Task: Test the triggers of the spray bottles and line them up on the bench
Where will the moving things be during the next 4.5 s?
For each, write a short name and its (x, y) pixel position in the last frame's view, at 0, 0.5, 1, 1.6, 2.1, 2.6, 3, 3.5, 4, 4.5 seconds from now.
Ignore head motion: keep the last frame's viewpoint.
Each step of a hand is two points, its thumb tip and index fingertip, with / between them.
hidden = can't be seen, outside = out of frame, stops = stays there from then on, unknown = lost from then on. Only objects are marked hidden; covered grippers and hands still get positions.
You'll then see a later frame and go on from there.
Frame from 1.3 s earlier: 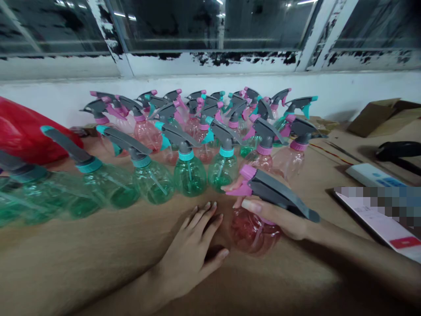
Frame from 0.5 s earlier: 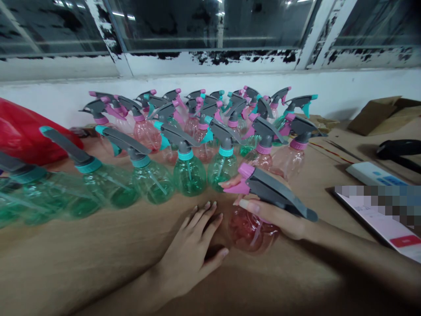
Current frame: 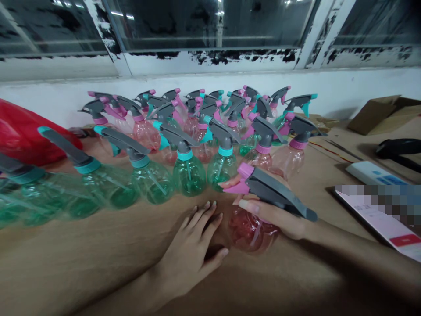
pink spray bottle: (254, 225) (254, 225) (254, 225) (256, 226) (255, 225) (255, 224) (255, 224) (255, 226) (260, 234) (265, 233)
right hand: (240, 209)/(231, 193) (239, 208)/(233, 194) (241, 208)/(232, 193) (244, 204)/(241, 205) (238, 206)/(233, 194) (239, 205)/(233, 192) (240, 205)/(242, 197) (237, 205)/(241, 202) (249, 232)/(248, 203) (263, 237)/(256, 197)

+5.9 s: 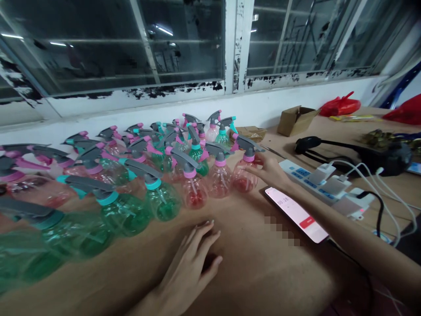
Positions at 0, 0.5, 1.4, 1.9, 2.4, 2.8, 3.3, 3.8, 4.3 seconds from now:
green spray bottle: outside outside outside outside outside outside (160, 303) (168, 271) (182, 254)
left hand: (215, 255)/(220, 236) (187, 273)/(191, 251) outside unknown
right hand: (242, 168)/(244, 160) (250, 189)/(258, 173) outside unknown

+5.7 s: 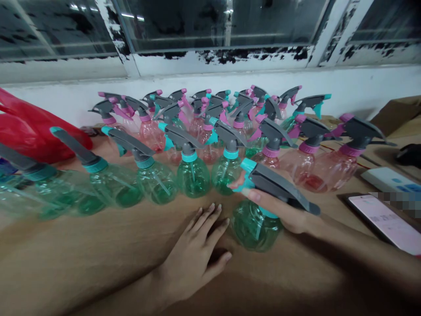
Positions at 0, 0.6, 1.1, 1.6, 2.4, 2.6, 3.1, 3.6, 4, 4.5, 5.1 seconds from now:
right hand: (243, 195)/(237, 190) (243, 199)/(235, 184) (244, 200)/(235, 184) (244, 199)/(234, 183) (243, 197)/(244, 197) (242, 200)/(238, 188) (244, 200)/(235, 184) stops

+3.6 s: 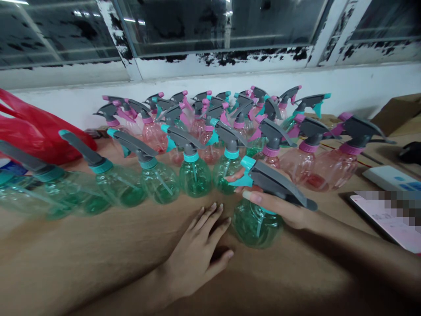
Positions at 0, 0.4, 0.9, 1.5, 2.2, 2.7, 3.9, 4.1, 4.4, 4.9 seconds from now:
right hand: (246, 197)/(236, 181) (245, 199)/(235, 183) (246, 198)/(236, 182) (246, 198)/(237, 182) (245, 196)/(239, 190) (245, 198)/(237, 185) (246, 198)/(237, 183) (246, 198)/(236, 182) (246, 199)/(236, 182) (245, 198)/(231, 179)

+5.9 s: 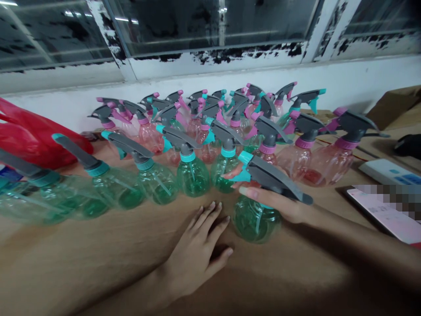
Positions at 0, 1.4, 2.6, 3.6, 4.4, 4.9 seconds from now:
green spray bottle: (256, 217) (256, 216) (258, 223) outside outside (9, 222)
green spray bottle: (26, 201) (26, 201) (26, 201) (26, 201) (26, 201) (27, 221)
right hand: (244, 195)/(228, 175) (243, 193)/(228, 173) (244, 199)/(242, 199) outside outside outside

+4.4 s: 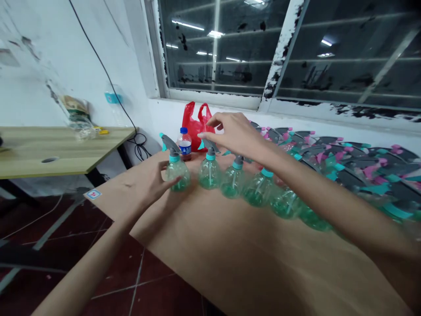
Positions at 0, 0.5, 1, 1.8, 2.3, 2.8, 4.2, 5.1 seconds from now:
green spray bottle: (177, 174) (187, 167) (187, 166) (187, 161) stops
green spray bottle: (210, 173) (209, 172) (206, 182) (311, 271) (383, 288) (399, 287) outside outside
left hand: (180, 176)/(172, 165) (188, 168)/(181, 155) (191, 169)/(184, 156) (326, 301)/(305, 232) outside/(409, 263) outside (386, 304)/(368, 253) (385, 303)/(364, 259)
right hand: (202, 137)/(207, 130) (201, 142)/(206, 140) (195, 151)/(195, 142) (356, 242)/(337, 224) outside outside outside outside

